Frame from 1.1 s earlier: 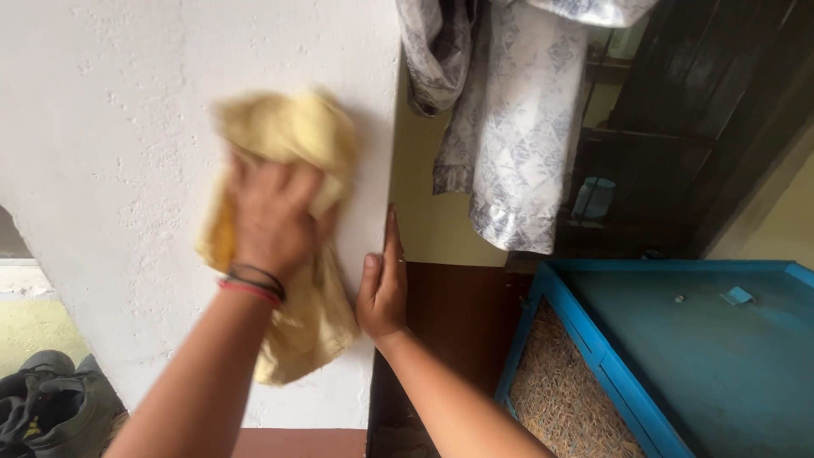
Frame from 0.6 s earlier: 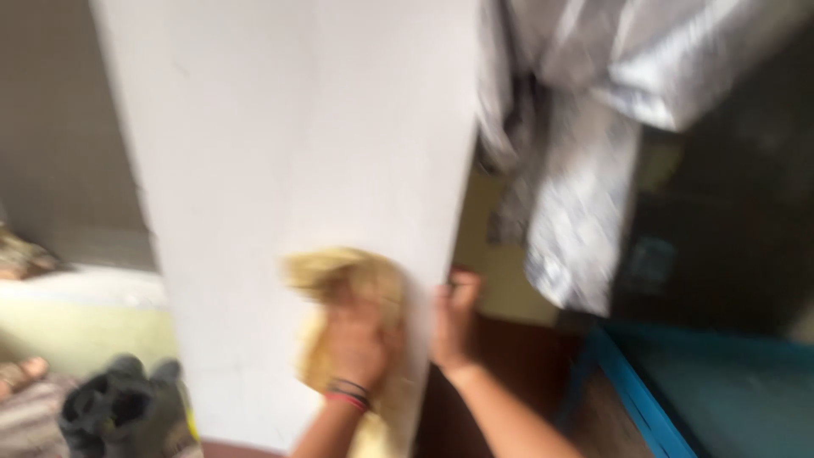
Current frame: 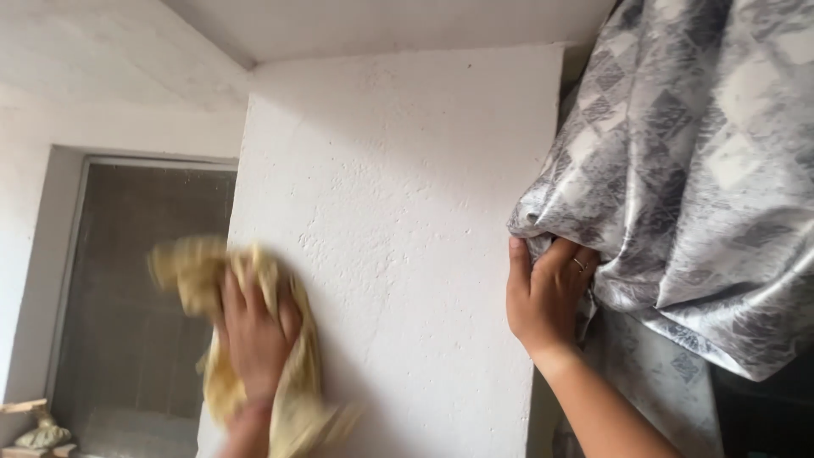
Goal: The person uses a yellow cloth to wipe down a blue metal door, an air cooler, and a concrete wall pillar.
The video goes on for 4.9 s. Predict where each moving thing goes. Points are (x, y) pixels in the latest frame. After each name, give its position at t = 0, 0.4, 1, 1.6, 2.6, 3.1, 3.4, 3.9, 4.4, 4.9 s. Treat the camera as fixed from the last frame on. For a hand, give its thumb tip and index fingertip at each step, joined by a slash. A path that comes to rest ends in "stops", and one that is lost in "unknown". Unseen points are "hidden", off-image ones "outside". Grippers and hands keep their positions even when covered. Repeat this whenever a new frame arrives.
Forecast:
yellow cloth: (254, 337) (457, 270) (251, 249) outside outside outside outside outside outside outside
left hand: (297, 290)/(261, 260) (508, 249)/(508, 200) (271, 192)/(242, 158) outside outside outside outside outside outside outside
right hand: (513, 243)/(574, 214) (531, 249)/(570, 226) (528, 252)/(570, 229) outside/(493, 449) outside outside outside outside outside outside

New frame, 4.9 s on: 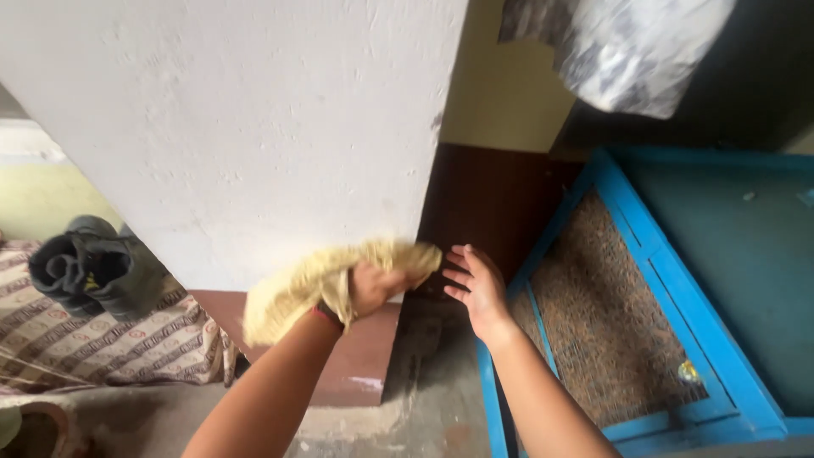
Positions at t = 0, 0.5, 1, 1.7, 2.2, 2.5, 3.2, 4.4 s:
yellow cloth: (324, 282) (339, 353) (228, 375) outside outside (713, 343) (740, 350) (726, 332)
left hand: (396, 279)/(414, 266) (310, 315)/(330, 303) (151, 399)/(161, 370) outside/(553, 443) outside (695, 339)/(719, 320) (719, 348)/(741, 325) (716, 344)/(726, 320)
right hand: (467, 253)/(454, 253) (372, 344)/(385, 325) (268, 371)/(255, 346) outside/(543, 428) outside (770, 456)/outside outside outside

